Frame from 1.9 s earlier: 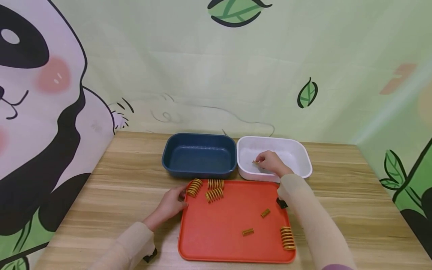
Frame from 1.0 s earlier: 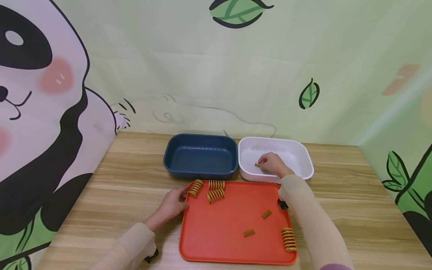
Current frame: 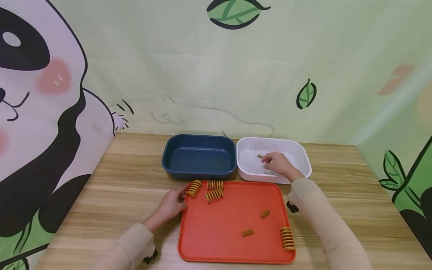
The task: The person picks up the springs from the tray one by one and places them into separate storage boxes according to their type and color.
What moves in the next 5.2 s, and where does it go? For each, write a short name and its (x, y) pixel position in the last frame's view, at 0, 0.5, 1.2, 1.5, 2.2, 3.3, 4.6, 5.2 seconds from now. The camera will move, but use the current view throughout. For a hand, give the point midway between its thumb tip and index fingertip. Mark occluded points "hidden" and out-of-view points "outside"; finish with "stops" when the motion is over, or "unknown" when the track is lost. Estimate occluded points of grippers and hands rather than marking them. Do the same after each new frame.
right hand: (258, 162) (259, 163) (257, 164) (257, 165) (256, 170) (255, 184) (256, 199) (257, 203)

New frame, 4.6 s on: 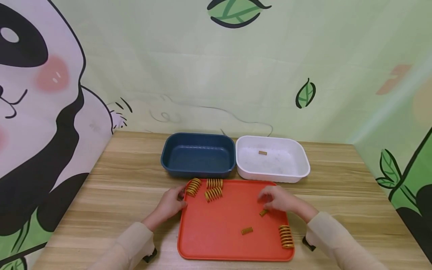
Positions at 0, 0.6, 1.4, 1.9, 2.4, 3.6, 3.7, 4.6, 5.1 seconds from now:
right hand: (255, 198) (256, 202) (257, 204) (258, 204) (260, 201) (271, 192) stops

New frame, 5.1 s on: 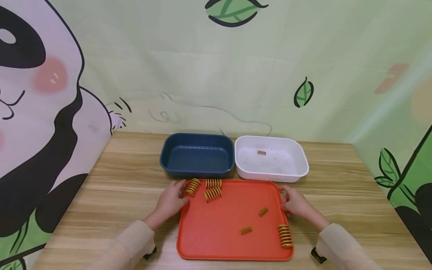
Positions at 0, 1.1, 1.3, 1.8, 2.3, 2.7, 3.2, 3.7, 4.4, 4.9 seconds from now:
large yellow spring: (192, 187) (193, 187) (195, 187) (196, 188) (197, 190) (198, 191) (197, 188) (200, 185) (201, 182) (201, 180)
left hand: (188, 185) (193, 185) (195, 184) (194, 186) (194, 188) (194, 188) (194, 186) (197, 184) (198, 181) (198, 179)

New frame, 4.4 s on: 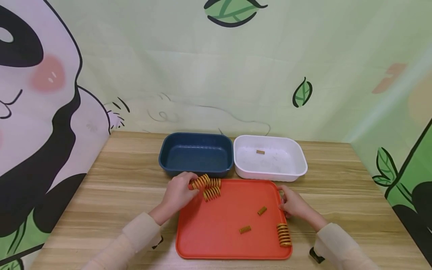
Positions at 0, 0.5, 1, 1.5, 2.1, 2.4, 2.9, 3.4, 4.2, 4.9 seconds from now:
large yellow spring: (200, 181) (200, 180) (201, 178) (201, 175) (200, 172) (198, 168) (196, 165) (196, 161) (196, 158) (196, 155)
left hand: (198, 181) (197, 179) (198, 177) (198, 174) (197, 171) (196, 169) (194, 166) (194, 161) (195, 158) (195, 155)

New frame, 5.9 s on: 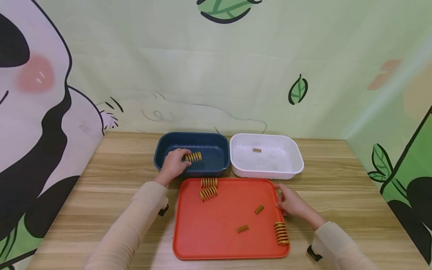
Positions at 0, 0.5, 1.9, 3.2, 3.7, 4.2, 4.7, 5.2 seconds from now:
large yellow spring: (193, 157) (194, 157) (193, 157) (193, 160) (192, 168) stops
left hand: (191, 156) (192, 156) (191, 156) (192, 155) (194, 152) (198, 157) (202, 166) (203, 174)

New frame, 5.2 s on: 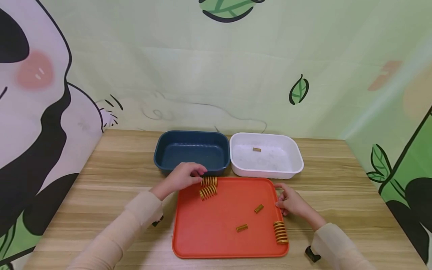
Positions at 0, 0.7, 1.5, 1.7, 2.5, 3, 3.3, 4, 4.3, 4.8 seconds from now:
large yellow spring: (208, 192) (208, 192) (210, 197) (212, 201) (212, 201) (212, 201) (212, 201) hidden hidden hidden
left hand: (203, 173) (205, 179) (207, 183) (208, 184) (209, 185) (209, 184) (210, 182) (208, 179) stops

